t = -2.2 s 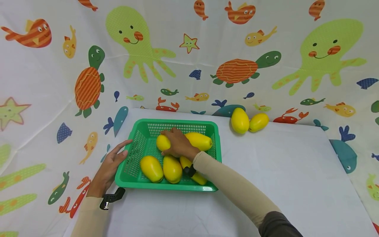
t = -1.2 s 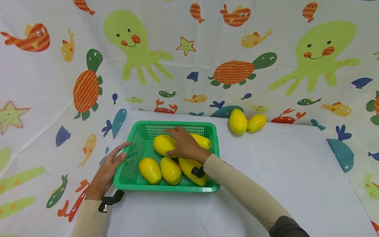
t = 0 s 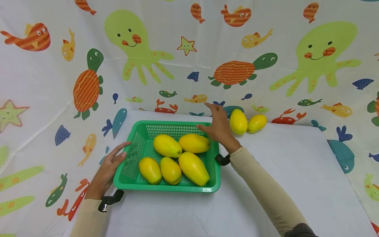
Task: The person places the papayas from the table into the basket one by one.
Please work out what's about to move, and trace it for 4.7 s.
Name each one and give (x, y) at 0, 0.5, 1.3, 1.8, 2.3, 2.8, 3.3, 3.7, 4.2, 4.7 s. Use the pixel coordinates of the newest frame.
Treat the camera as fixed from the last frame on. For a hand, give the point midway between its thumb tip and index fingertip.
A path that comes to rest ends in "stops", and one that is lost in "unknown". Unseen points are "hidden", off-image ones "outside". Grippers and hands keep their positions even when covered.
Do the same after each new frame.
large yellow papaya: (238, 122) (238, 122) (237, 120) (237, 120) (234, 122) (230, 123) (230, 122) (226, 118) (223, 118) (222, 117)
right hand: (198, 114) (212, 114) (226, 115) (230, 119) (230, 122) (228, 124) (227, 123) (224, 120) (221, 119) (219, 118)

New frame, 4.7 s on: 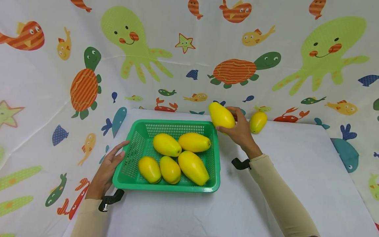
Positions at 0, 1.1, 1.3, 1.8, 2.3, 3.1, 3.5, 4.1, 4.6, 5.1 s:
large yellow papaya: (221, 117) (184, 117) (176, 120) (162, 129) (153, 139) (147, 145) (145, 148) stops
right hand: (219, 117) (180, 118) (173, 121) (158, 131) (148, 139) (140, 144) (139, 146) (140, 143) (154, 131) (172, 121)

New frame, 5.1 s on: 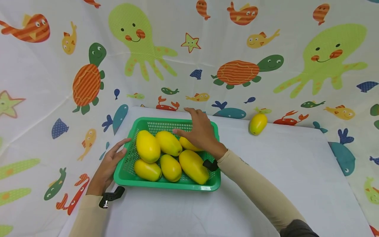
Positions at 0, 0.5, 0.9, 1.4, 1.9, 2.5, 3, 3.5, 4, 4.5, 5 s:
right hand: (175, 119) (194, 113) (207, 109) (217, 110) (227, 111) (231, 114) (235, 117) (238, 118) (248, 118) (255, 120) (259, 123)

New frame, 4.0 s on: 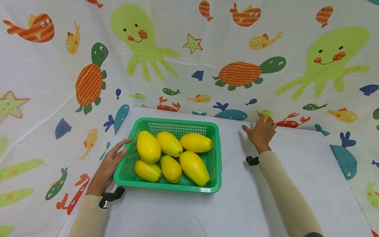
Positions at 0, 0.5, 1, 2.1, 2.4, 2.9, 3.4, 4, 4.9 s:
small yellow papaya: (265, 123) (265, 125) (263, 126) (252, 129) (250, 127) (248, 129) (244, 125) (231, 122) (208, 131)
right hand: (250, 119) (257, 121) (260, 124) (249, 128) (247, 125) (245, 127) (240, 122) (225, 119) (201, 129)

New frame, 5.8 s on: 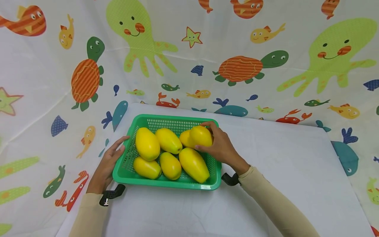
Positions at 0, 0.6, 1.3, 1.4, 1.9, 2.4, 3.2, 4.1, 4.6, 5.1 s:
green plastic basket: (169, 152) (169, 152) (169, 152) (169, 152) (169, 152) (169, 152) (174, 157) (182, 161) (188, 163) (195, 166)
medium yellow papaya: (169, 141) (169, 141) (169, 141) (169, 141) (169, 141) (169, 142) (173, 145) (180, 148) (186, 150) (191, 153)
large yellow papaya: (147, 144) (147, 144) (147, 144) (147, 144) (147, 144) (147, 144) (151, 148) (158, 150) (165, 153) (170, 155)
small yellow papaya: (201, 138) (196, 141) (198, 146) (199, 148) (201, 148) (201, 149) (206, 153) (214, 158) (221, 161) (228, 164)
left hand: (122, 142) (122, 141) (122, 141) (123, 141) (122, 142) (122, 142) (126, 145) (133, 148) (139, 150) (145, 153)
right hand: (194, 135) (189, 140) (191, 142) (194, 139) (209, 135) (211, 137) (216, 142) (225, 146) (232, 150) (238, 152)

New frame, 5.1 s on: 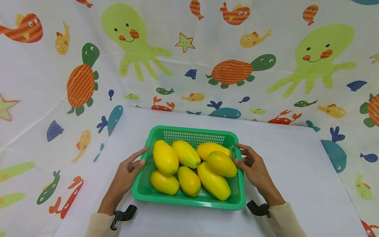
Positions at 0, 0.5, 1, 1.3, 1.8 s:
green plastic basket: (190, 167) (195, 169) (200, 170) (203, 170) (211, 171)
medium yellow papaya: (186, 154) (190, 155) (194, 156) (197, 156) (204, 157)
large yellow papaya: (166, 157) (170, 159) (174, 160) (177, 160) (184, 160)
small yellow papaya: (222, 164) (227, 165) (231, 167) (235, 167) (242, 169)
left hand: (141, 155) (146, 157) (151, 158) (154, 158) (162, 157)
right hand: (232, 152) (237, 154) (241, 154) (245, 154) (253, 156)

